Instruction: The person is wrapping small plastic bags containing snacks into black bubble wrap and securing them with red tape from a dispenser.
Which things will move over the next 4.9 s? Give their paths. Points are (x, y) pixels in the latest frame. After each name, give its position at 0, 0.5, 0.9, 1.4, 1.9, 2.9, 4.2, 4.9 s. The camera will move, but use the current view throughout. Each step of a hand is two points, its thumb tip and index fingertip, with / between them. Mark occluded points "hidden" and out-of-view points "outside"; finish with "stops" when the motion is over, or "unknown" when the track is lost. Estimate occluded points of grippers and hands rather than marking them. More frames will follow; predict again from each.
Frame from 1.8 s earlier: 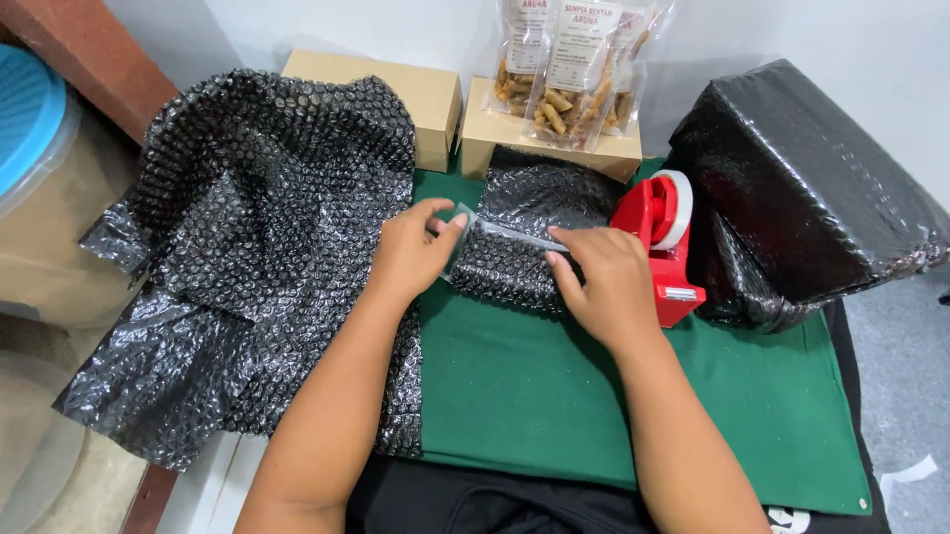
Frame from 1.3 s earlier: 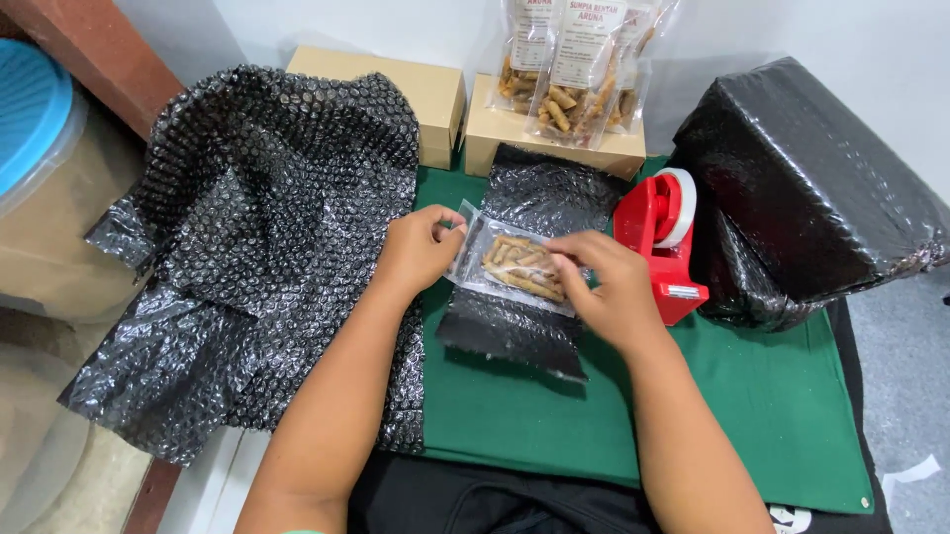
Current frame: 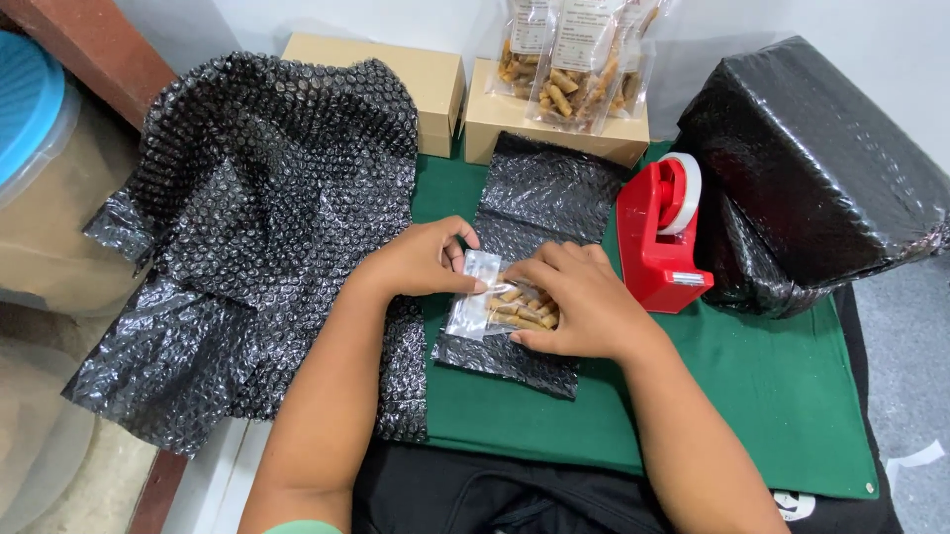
small clear plastic snack bag: (505, 303) (505, 325) (509, 328) (509, 333) (510, 333) hidden hidden hidden
left hand: (476, 289)/(472, 250) (481, 314)/(479, 276) (482, 314)/(481, 276) (487, 321)/(484, 310) (487, 327)/(480, 325) (494, 300)/(499, 284) (497, 255)/(471, 217) (497, 256)/(492, 234)
right hand: (514, 342)/(507, 277) (520, 377)/(511, 294) (522, 388)/(513, 295) (519, 378)/(518, 305) (529, 396)/(525, 354) (558, 322)/(548, 298) (526, 333)/(518, 279) (552, 275)/(557, 241)

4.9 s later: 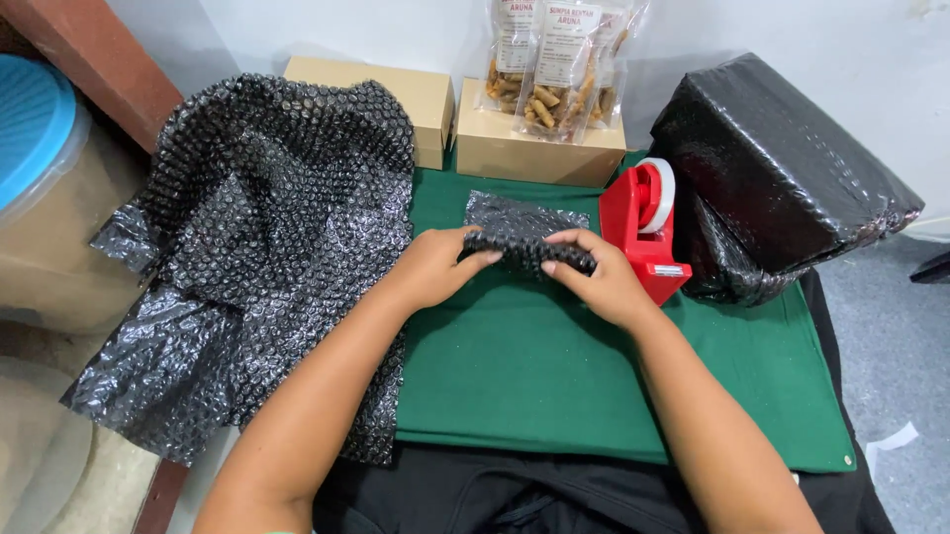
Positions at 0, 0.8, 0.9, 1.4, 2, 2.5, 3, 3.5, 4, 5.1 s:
small black bubble wrap sheet: (525, 243) (515, 230) (516, 231) (520, 222) (513, 232) (512, 217) (516, 226) (506, 224) (514, 216) (512, 218)
left hand: (492, 253)/(486, 234) (489, 219)/(457, 208) (493, 218)/(457, 208) (508, 223)/(485, 187) (526, 264)/(526, 201) (494, 223)/(492, 221) (483, 219)/(482, 219) (477, 235)/(480, 216) (491, 244)/(488, 233) (502, 238)/(507, 236)
right hand: (544, 270)/(547, 238) (537, 217)/(565, 199) (538, 216)/(564, 200) (552, 223)/(556, 166) (536, 249)/(533, 218) (539, 234)/(535, 219) (549, 227)/(543, 226) (526, 258)/(525, 238) (538, 249)/(541, 245) (566, 225)/(562, 211)

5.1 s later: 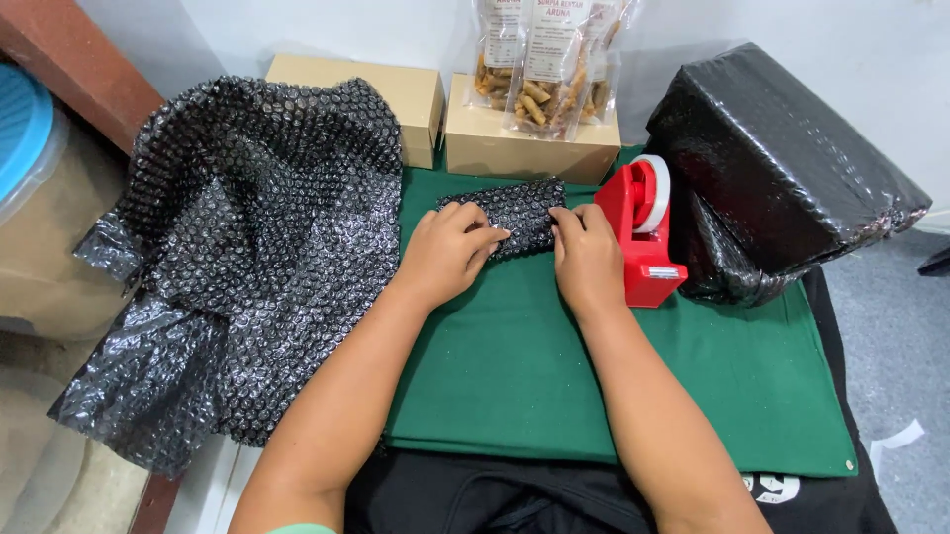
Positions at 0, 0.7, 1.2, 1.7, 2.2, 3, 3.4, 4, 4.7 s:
strip of clear tape: hidden hidden (653, 237) (657, 242) (667, 273) (664, 293) (666, 295) (574, 314) (502, 244)
left hand: (493, 242)/(498, 240) (488, 269)/(489, 245) (485, 270)/(485, 252) (486, 267)/(488, 251) (486, 267)/(488, 251) (487, 266)/(487, 247) (485, 264)/(494, 236) (481, 267)/(489, 243) (478, 250)/(487, 242)
right hand: (559, 227)/(555, 212) (540, 223)/(552, 200) (655, 251)/(661, 259) (659, 254)/(652, 262) (671, 288)/(667, 291) (671, 317)/(661, 314) (665, 313)/(657, 315) (573, 313)/(575, 318) (510, 247)/(513, 258)

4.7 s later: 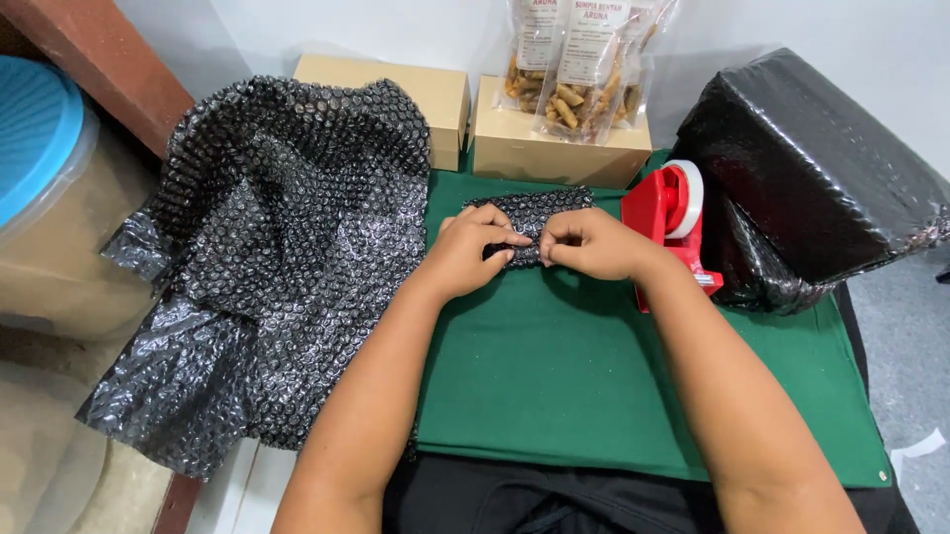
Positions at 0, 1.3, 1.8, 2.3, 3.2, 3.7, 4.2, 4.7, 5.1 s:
small black bubble wrap sheet: (527, 223) (527, 224) (527, 223) (528, 223) (530, 222) (530, 225) (537, 229) (538, 240) (543, 238)
left hand: (511, 253)/(520, 246) (509, 247)/(525, 247) (506, 245)/(523, 248) (518, 253)/(525, 246) (516, 258)/(524, 246) (515, 259)/(526, 248) (504, 227)/(515, 208) (509, 227)/(498, 210) (527, 240)/(508, 220)
right hand: (546, 251)/(548, 262) (541, 256)/(542, 264) (544, 258)/(539, 268) (539, 257)/(542, 267) (545, 250)/(554, 259) (566, 246)/(594, 239) (585, 211)/(599, 185) (572, 234)/(588, 193) (592, 212)/(598, 185)

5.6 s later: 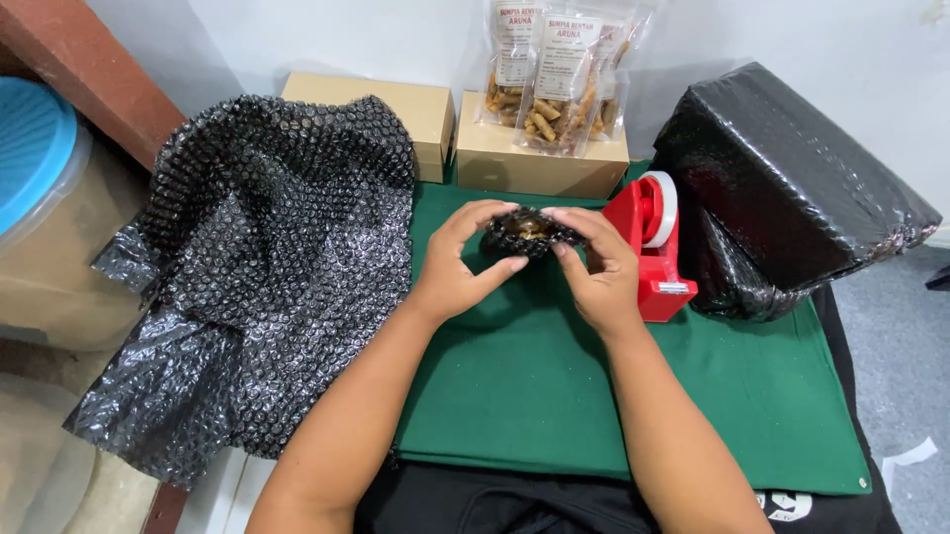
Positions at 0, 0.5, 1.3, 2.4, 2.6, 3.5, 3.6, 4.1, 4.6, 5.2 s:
small black bubble wrap sheet: (528, 237) (530, 245) (529, 254) (513, 233) (519, 237) (514, 240) (514, 242) (500, 249) (523, 263) (518, 298)
left hand: (525, 257)/(513, 205) (519, 244)/(516, 237) (515, 245)/(505, 251) (467, 209)/(447, 166) (531, 247)/(487, 204) (516, 248)/(504, 213) (508, 239)/(502, 214) (485, 212)/(448, 217) (470, 228)/(486, 234) (508, 245)/(514, 229)
right hand: (550, 241)/(555, 214) (547, 249)/(550, 237) (553, 244)/(560, 251) (542, 247)/(541, 246) (543, 236)/(540, 231) (548, 237)/(542, 221) (546, 237)/(539, 221) (567, 240)/(562, 198) (542, 259)/(553, 240) (550, 242)/(538, 234)

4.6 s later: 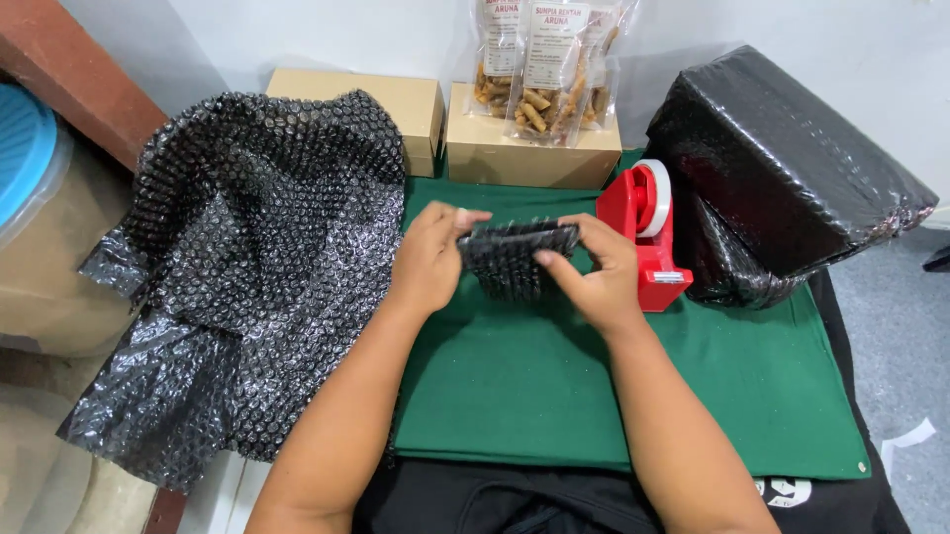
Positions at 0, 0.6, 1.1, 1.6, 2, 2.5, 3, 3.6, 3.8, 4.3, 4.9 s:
small black bubble wrap sheet: (517, 257) (512, 292) (527, 258) (487, 201) (502, 196) (516, 201) (550, 204) (529, 192) (514, 191) (491, 233) (492, 160)
left hand: (462, 222)/(479, 228) (502, 239)/(507, 223) (528, 270)/(520, 244) (480, 210)/(461, 199) (475, 215)/(449, 193) (466, 210)/(467, 209) (475, 212)/(486, 205) (497, 228)/(467, 182) (495, 226)/(455, 184) (477, 215)/(447, 171) (467, 219)/(456, 204)
right hand: (536, 253)/(547, 233) (544, 235)/(532, 227) (580, 213)/(578, 194) (530, 240)/(533, 225) (561, 220)/(573, 200) (608, 216)/(596, 209) (552, 228)/(570, 214) (551, 225)/(557, 221) (547, 227)/(548, 219) (511, 257)/(519, 234) (519, 243)/(534, 192)

